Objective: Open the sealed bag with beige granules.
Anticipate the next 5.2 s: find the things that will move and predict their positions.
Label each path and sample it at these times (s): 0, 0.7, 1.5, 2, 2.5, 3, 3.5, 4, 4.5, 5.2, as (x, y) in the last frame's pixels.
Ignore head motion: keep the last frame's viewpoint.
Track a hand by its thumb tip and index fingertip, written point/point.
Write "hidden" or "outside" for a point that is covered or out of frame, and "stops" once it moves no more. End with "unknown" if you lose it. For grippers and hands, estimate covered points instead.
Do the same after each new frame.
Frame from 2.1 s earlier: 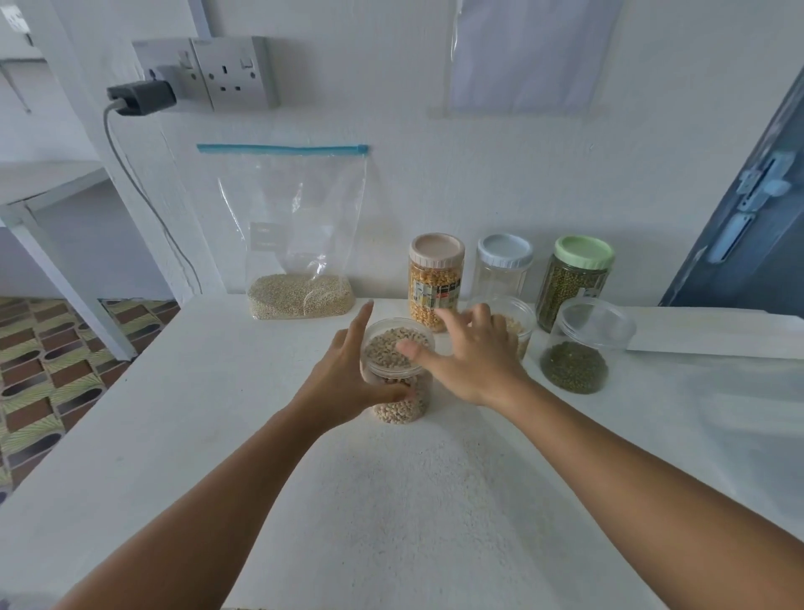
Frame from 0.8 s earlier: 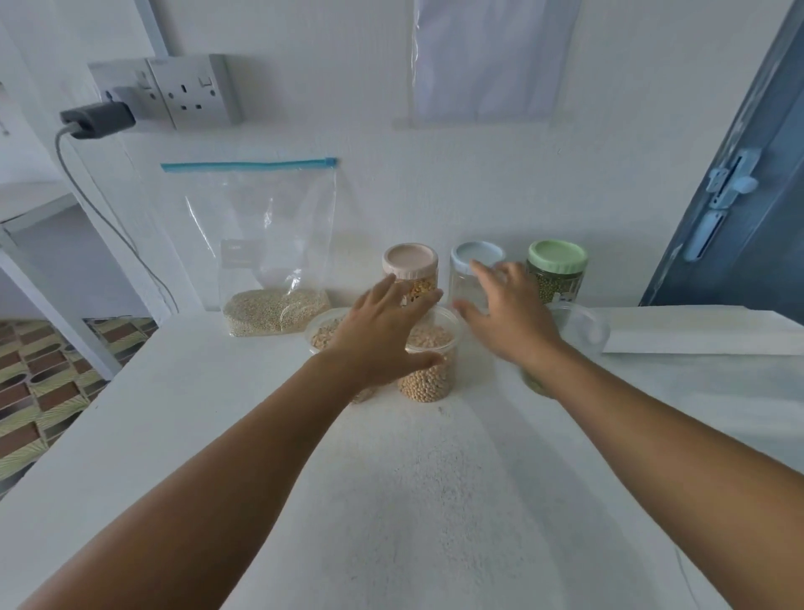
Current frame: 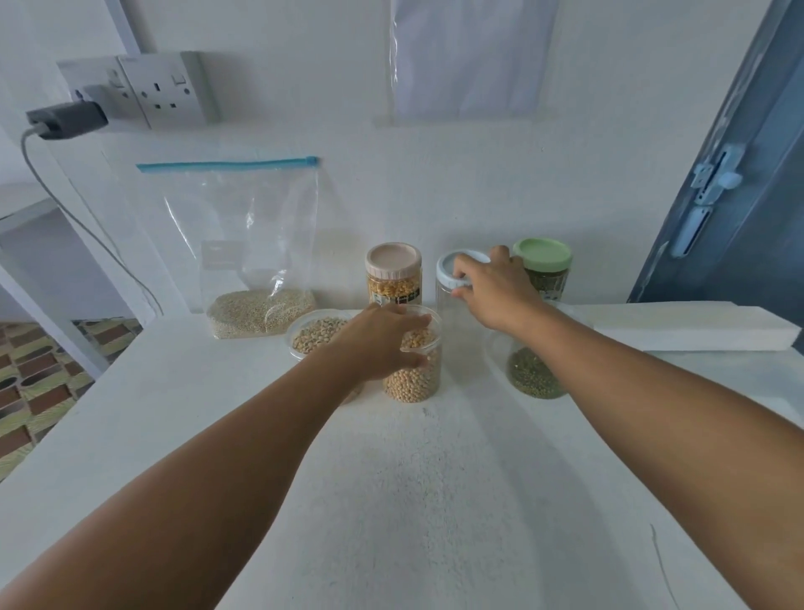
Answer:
clear plastic tub of light brown beans: (412, 357) (401, 339) stops
tall transparent screw-top jar: (460, 308) (483, 372) (391, 423) (302, 431) (308, 432) (317, 433) (323, 432) (324, 426) stops
pale blue jar lid: (462, 268) (487, 319) (384, 368) (283, 379) (297, 376) (305, 381) (304, 378) (314, 372) stops
left hand: (427, 359)/(428, 312) (412, 369)/(427, 312) (377, 444)/(358, 334) (315, 441)/(288, 357) (315, 446)/(296, 356) (317, 444)/(308, 353) (322, 443)/(310, 356) (321, 438)/(312, 341) stops
right hand: (456, 286)/(465, 282) (479, 343)/(486, 335) (374, 407)/(376, 388) (252, 417)/(278, 370) (257, 423)/(285, 346) (283, 422)/(273, 340) (277, 417)/(279, 339) (262, 396)/(299, 331) (247, 400)/(304, 340) (277, 419)/(265, 338)

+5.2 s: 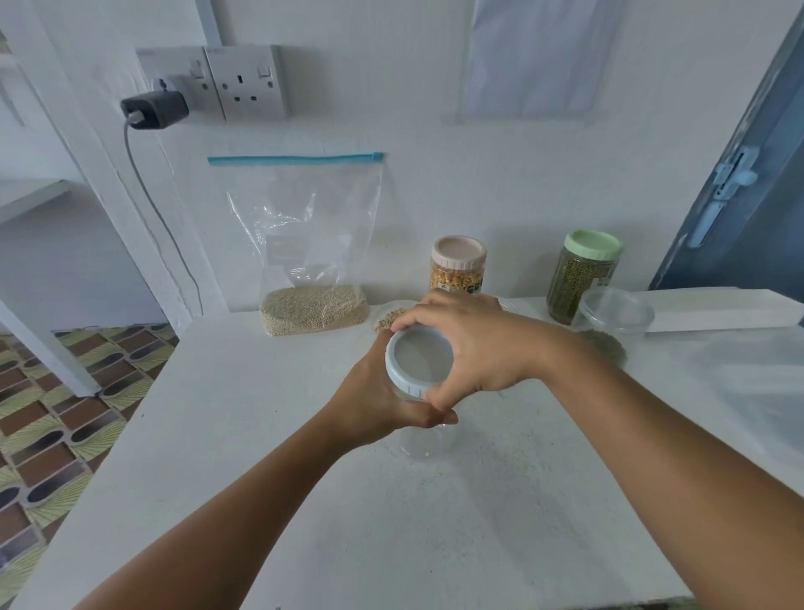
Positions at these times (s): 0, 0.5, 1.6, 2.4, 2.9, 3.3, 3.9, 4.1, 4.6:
tall transparent screw-top jar: (423, 413) (425, 398) (402, 398) stops
pale blue jar lid: (421, 360) (472, 298) (504, 422) stops
left hand: (452, 416)/(426, 326) (459, 413)/(427, 329) (424, 419)/(404, 340) (340, 203)/(331, 170) (344, 170)/(342, 145) (373, 163)/(373, 161) (357, 194)/(354, 189) (333, 195)/(329, 188) (307, 204)/(302, 195)
right hand: (420, 399)/(389, 324) (458, 340)/(472, 255) (408, 397)/(414, 327) (371, 201)/(386, 184) (367, 187)/(383, 171) (370, 182)/(367, 182) (373, 198)/(371, 192) (389, 201)/(388, 195) (376, 219)/(379, 200)

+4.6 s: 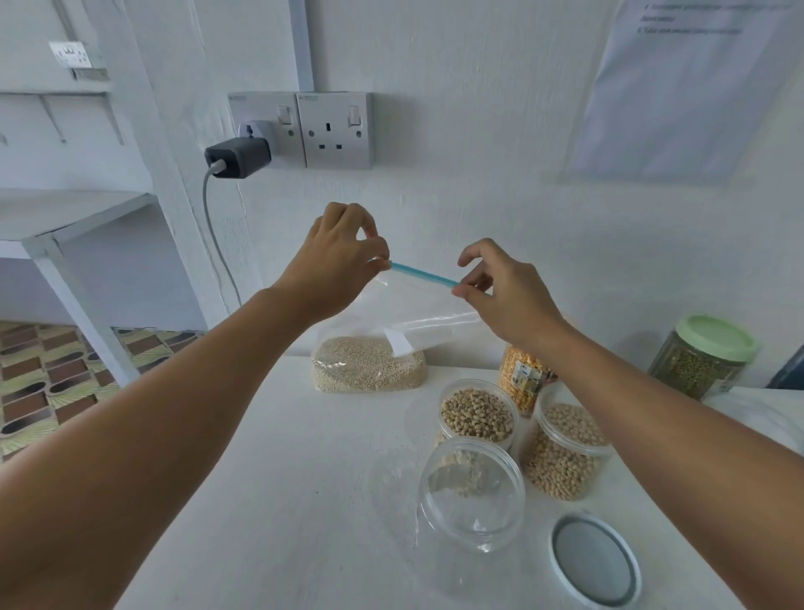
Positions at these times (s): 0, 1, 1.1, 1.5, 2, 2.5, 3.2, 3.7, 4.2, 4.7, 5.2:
blue-zip clear bag of beige granules: (381, 316) (363, 320) (355, 324) (333, 363) (319, 407) (352, 399) (357, 397) (309, 445) (323, 473) (341, 434) (347, 405)
left hand: (381, 264)/(377, 253) (335, 280)/(362, 217) (330, 271)/(355, 232) (307, 263)/(315, 250) (320, 259)/(312, 267) (325, 301)/(313, 277) (329, 302)/(301, 252) (239, 322)/(193, 274) (334, 379)/(279, 367) (293, 463)/(296, 458) (295, 463)/(297, 446)
right hand: (457, 288)/(463, 266) (394, 278)/(392, 281) (374, 276)/(374, 281) (312, 276)/(316, 280) (324, 283)/(337, 299) (412, 323)/(401, 307) (422, 310)/(390, 298) (351, 356)/(309, 330) (271, 312)/(256, 327) (346, 331)/(319, 343) (350, 312)/(299, 318)

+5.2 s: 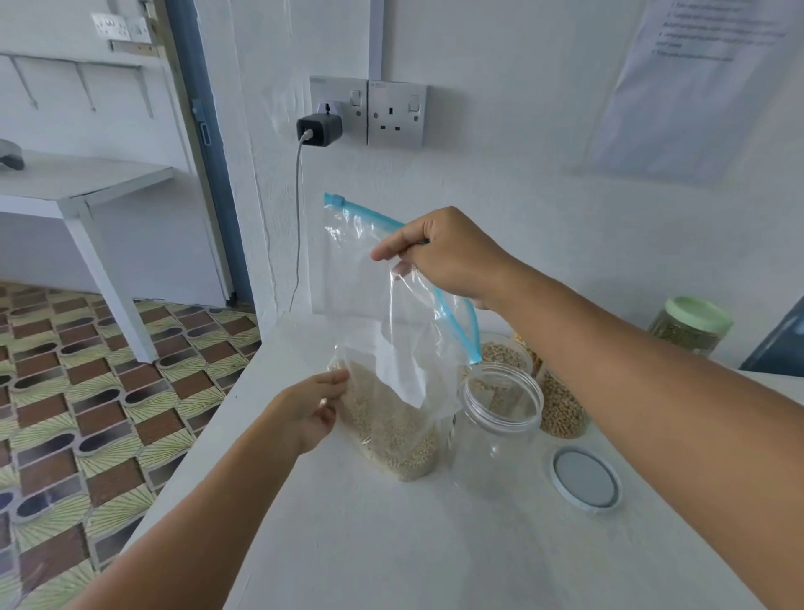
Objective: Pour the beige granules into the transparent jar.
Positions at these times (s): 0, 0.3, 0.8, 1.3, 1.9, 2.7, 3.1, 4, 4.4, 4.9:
blue-zip clear bag of beige granules: (396, 340) (380, 300) (374, 295) (389, 305) (394, 310) (395, 311) (396, 312) (394, 312) (390, 305) (392, 318)
left hand: (344, 390)/(346, 376) (298, 345)/(301, 332) (278, 326)/(281, 310) (298, 317)/(306, 299) (292, 314)/(291, 298) (282, 314)/(287, 302) (278, 314)/(284, 303) (277, 304)/(256, 299) (276, 283)/(251, 278) (303, 312)/(299, 302)
right hand: (416, 254)/(378, 255) (435, 226)/(401, 222) (452, 234)/(417, 227) (472, 254)/(445, 247) (483, 268)/(456, 262) (484, 267)/(457, 261) (485, 269)/(460, 263) (486, 268)/(461, 262) (492, 274)/(469, 265) (482, 286)/(457, 282)

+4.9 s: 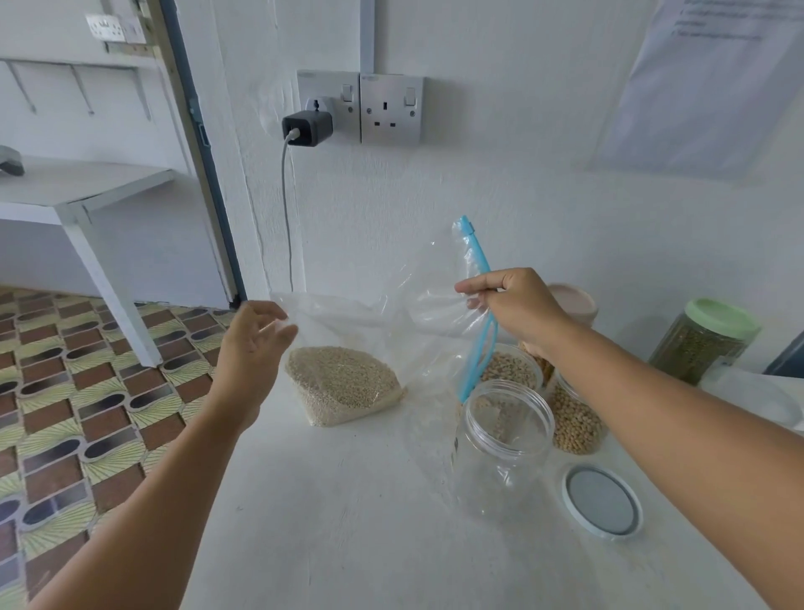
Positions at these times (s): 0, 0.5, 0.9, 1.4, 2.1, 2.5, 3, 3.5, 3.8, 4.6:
blue-zip clear bag of beige granules: (389, 330) (390, 327) (392, 324) (386, 328) (381, 330) (379, 329) (379, 338) (358, 281) (359, 257) (399, 266)
left hand: (293, 325)/(288, 316) (308, 329)/(318, 315) (301, 326)/(312, 307) (294, 330)/(307, 313) (298, 351)/(313, 335) (311, 366)/(325, 354) (323, 371)/(335, 353) (262, 307)/(266, 288) (247, 271)/(246, 257) (272, 230)/(278, 221)
right hand: (486, 294)/(459, 289) (485, 286)/(459, 279) (493, 297)/(466, 285) (488, 299)/(461, 293) (469, 312)/(446, 308) (463, 311)/(438, 305) (459, 321)/(437, 315) (467, 251)/(439, 244) (485, 234)/(454, 219) (540, 269)/(513, 249)

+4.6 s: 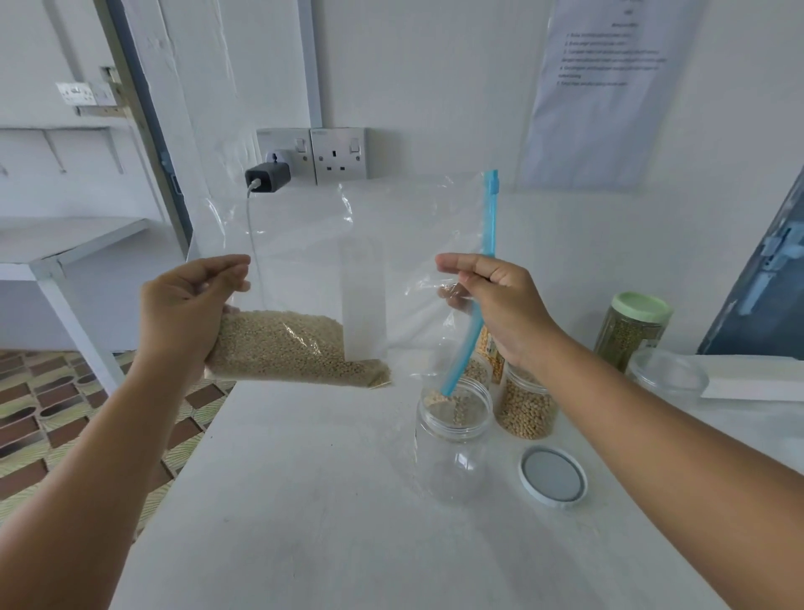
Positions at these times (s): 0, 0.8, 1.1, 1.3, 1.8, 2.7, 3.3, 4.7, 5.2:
blue-zip clear bag of beige granules: (348, 284) (360, 276) (366, 277) (367, 277) (368, 268) (366, 271) (363, 260) stops
left hand: (239, 264)/(243, 256) (250, 232)/(252, 222) (270, 243)/(255, 217) (275, 250)/(256, 219) (271, 230)/(256, 199) (272, 215)/(266, 196) (274, 188)/(264, 166) (285, 172)/(274, 153) (281, 165)/(273, 144)
right hand: (466, 277)/(441, 263) (479, 280)/(456, 264) (457, 291)/(460, 262) (456, 294)/(461, 256) (461, 286)/(465, 252) (461, 298)/(463, 269) (462, 294)/(463, 265) (459, 296)/(460, 268) (455, 295)/(456, 268)

